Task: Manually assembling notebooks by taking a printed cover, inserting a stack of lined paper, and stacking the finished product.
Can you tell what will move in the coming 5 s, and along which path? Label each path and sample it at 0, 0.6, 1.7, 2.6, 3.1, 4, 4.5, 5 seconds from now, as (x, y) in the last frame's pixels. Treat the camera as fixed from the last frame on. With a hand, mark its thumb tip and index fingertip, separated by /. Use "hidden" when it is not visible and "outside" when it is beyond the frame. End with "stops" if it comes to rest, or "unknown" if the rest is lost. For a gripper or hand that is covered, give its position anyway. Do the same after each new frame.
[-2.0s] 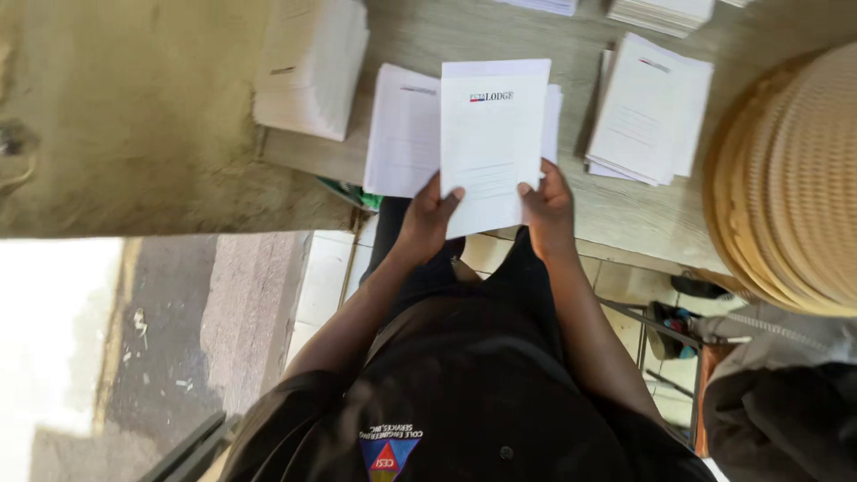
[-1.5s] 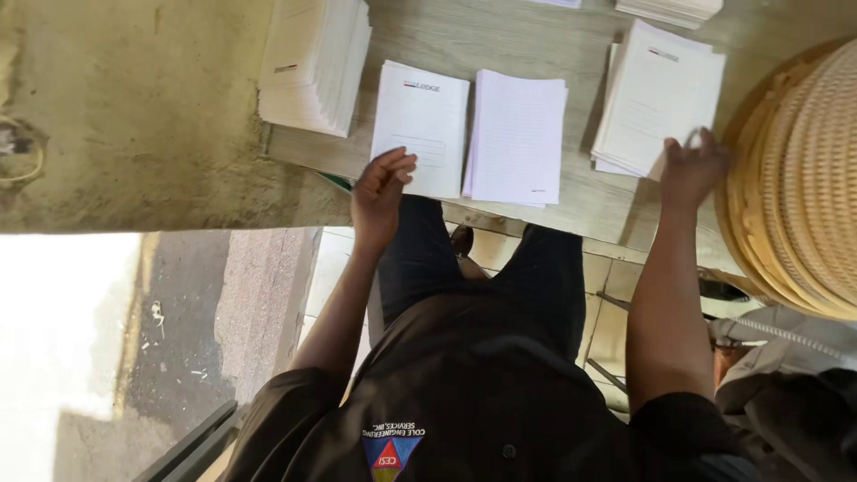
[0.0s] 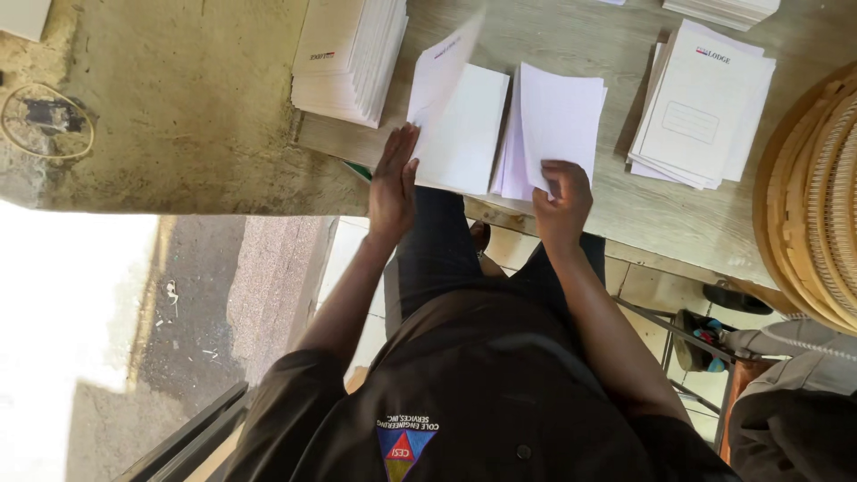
white LODGE notebook cover: (450, 102) (450, 110) (718, 112) (787, 166) hidden hidden hidden hidden
stack of assembled notebooks: (699, 110) (699, 110) (705, 113) (795, 143) (735, 175) (741, 179) (732, 191) (728, 192)
left hand: (415, 159)/(419, 127) (426, 151)/(425, 128) (687, 108)/(669, 93) (724, 156)/(728, 105) (702, 213)/(708, 112) (677, 220)/(698, 119) (674, 223)/(701, 124) (697, 142)/(736, 119)
right hand: (543, 182)/(542, 177) (461, 209)/(473, 177) (739, 147)/(770, 131) (808, 170)/(845, 144) (701, 202)/(749, 169) (669, 226)/(712, 140) (705, 218)/(818, 168) (699, 215)/(743, 182)

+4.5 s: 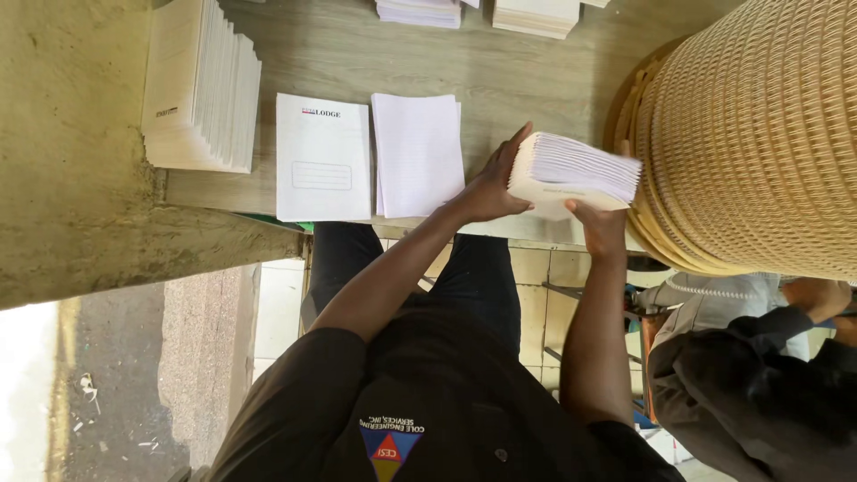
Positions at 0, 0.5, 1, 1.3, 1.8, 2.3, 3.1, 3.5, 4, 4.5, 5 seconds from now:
left hand: (535, 211)/(531, 122) (526, 138)/(553, 114) (530, 142)/(553, 111) (530, 136)/(558, 110) (533, 151)/(557, 113) (533, 150)/(561, 111) (528, 163)/(556, 113) (521, 171)/(551, 118) (526, 178)/(551, 118) (548, 214)/(545, 123) (539, 192)/(535, 133)
right hand: (556, 202)/(629, 144) (558, 199)/(585, 164) (557, 198)/(583, 164) (560, 198)/(585, 164) (562, 195)/(587, 162) (561, 195)/(588, 161) (562, 194)/(591, 160) (561, 194)/(590, 160) (561, 195)/(587, 162) (559, 197)/(588, 162) (551, 198)/(576, 168)

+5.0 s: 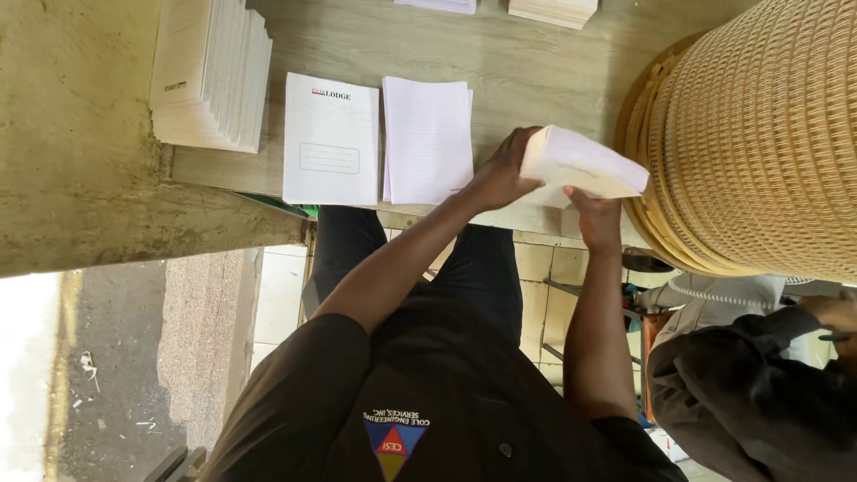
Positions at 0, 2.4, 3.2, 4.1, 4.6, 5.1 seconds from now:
bundle of lined paper: (428, 139) (428, 139) (428, 139) (487, 130) (481, 135) hidden
left hand: (544, 185)/(543, 124) (418, 233)/(425, 228) (409, 204)/(379, 156) (364, 215)/(366, 144) (315, 191)/(308, 149) (284, 195)/(268, 168)
right hand: (555, 191)/(582, 162) outside (429, 194)/(449, 156) (493, 178)/(494, 165) (491, 176)/(490, 169) (359, 169)/(349, 163)

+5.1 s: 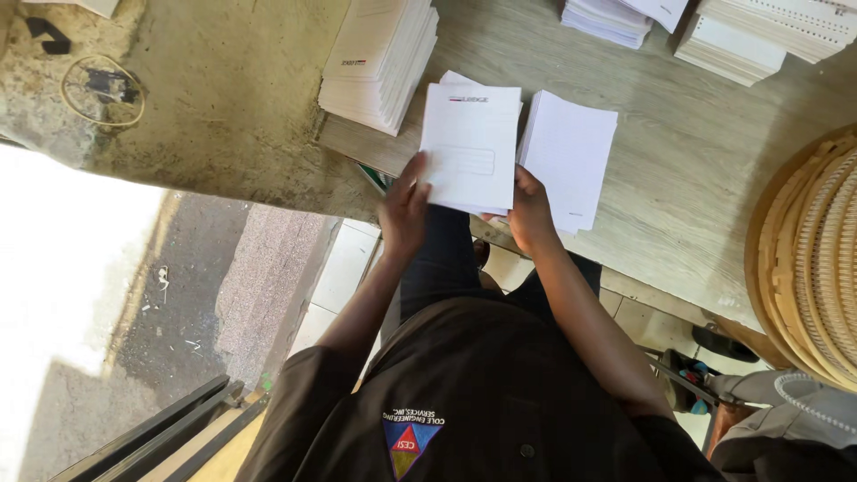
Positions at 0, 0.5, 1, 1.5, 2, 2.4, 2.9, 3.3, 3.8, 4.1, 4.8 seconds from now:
white LODGE notebook cover: (470, 147) (607, 178) (676, 190) stops
white LODGE notebook cover: hidden (470, 139) (470, 139) (470, 139) (470, 139) (469, 112) (487, 152) (614, 176) (703, 185) (680, 211) (680, 211)
bundle of lined paper: (569, 158) (569, 158) (569, 158) (579, 159) (603, 157) (553, 138) hidden hidden hidden hidden hidden
bundle of lined paper: hidden hidden hidden hidden (578, 149) (578, 149) (578, 149) (578, 149) (578, 149) (578, 149) (628, 162)
left hand: (430, 187)/(424, 158) (529, 219)/(533, 189) (524, 199)/(524, 165) (514, 201)/(526, 170) (439, 198)/(456, 151) (433, 170)/(440, 141) (456, 184)/(456, 165) (537, 215)/(553, 183) (526, 218)/(548, 200) (523, 200)/(527, 163) (465, 214)/(490, 150)
right hand: (499, 178)/(489, 170) (633, 199)/(657, 181) (616, 197)/(618, 192) (613, 197)/(615, 202) (630, 204)/(629, 210) (586, 193)/(585, 186) (546, 191)/(528, 175) (668, 215)/(665, 198) (712, 238)/(738, 222) (648, 229)/(662, 212) (646, 210)/(645, 213)

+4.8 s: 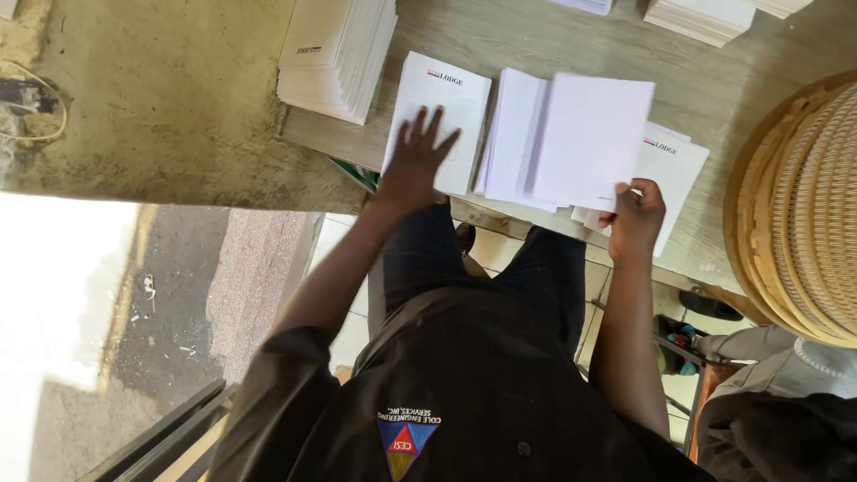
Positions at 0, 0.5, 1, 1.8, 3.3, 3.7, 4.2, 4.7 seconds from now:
white LODGE notebook cover: (438, 123) (446, 116) (442, 124) (648, 181) (648, 181) (648, 181) hidden hidden
bundle of lined paper: (592, 141) (561, 129) hidden hidden hidden hidden hidden hidden
white LODGE notebook cover: hidden hidden hidden (440, 123) (443, 125) (526, 146) (659, 173) (649, 176)
left hand: (441, 201)/(460, 132) (413, 161)/(414, 124) (406, 160)/(392, 129) (491, 181)/(492, 150) (409, 173)/(395, 143) (482, 189)/(484, 166) (506, 188)/(507, 158) (487, 186)/(496, 153)
right hand: (622, 182)/(622, 185) (589, 187)/(588, 182) (482, 173)/(480, 154) (649, 197)/(675, 186) (484, 172)/(480, 158) (554, 181)/(563, 148) (675, 211)/(707, 191) (579, 178)/(582, 181)

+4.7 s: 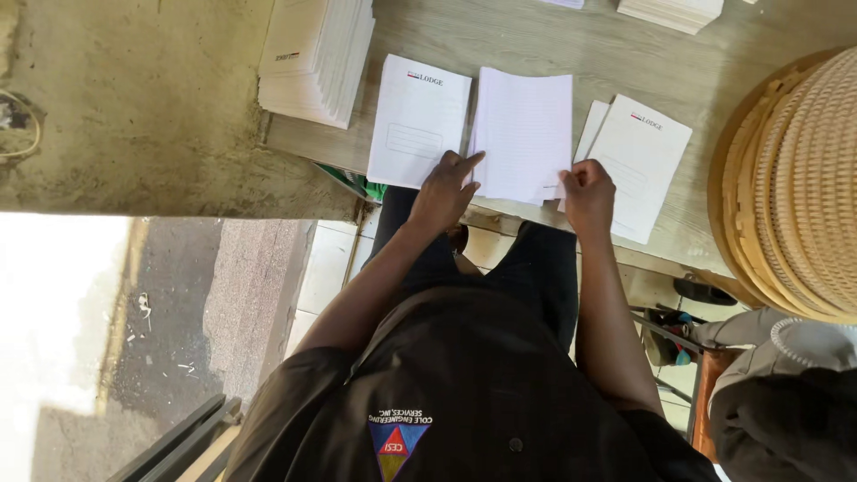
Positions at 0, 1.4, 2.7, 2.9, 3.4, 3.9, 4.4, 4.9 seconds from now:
white LODGE notebook cover: (419, 122) (417, 126) (639, 163) stops
bundle of lined paper: hidden (522, 131) (522, 131) (522, 135) (523, 134) (523, 136) (543, 158) (545, 133)
left hand: (474, 184)/(480, 152) (388, 173)/(375, 147) (483, 187)/(491, 164) (483, 190)/(494, 166) (475, 187)/(482, 160) (497, 185)/(488, 147) (447, 198)/(456, 137) (404, 166)/(408, 130)
right hand: (563, 172)/(567, 174) (470, 164)/(467, 158) (556, 180)/(561, 172) (556, 181)/(563, 173) (561, 182)/(563, 177) (556, 182)/(560, 177) (582, 189)/(575, 185) (574, 175)/(568, 167)

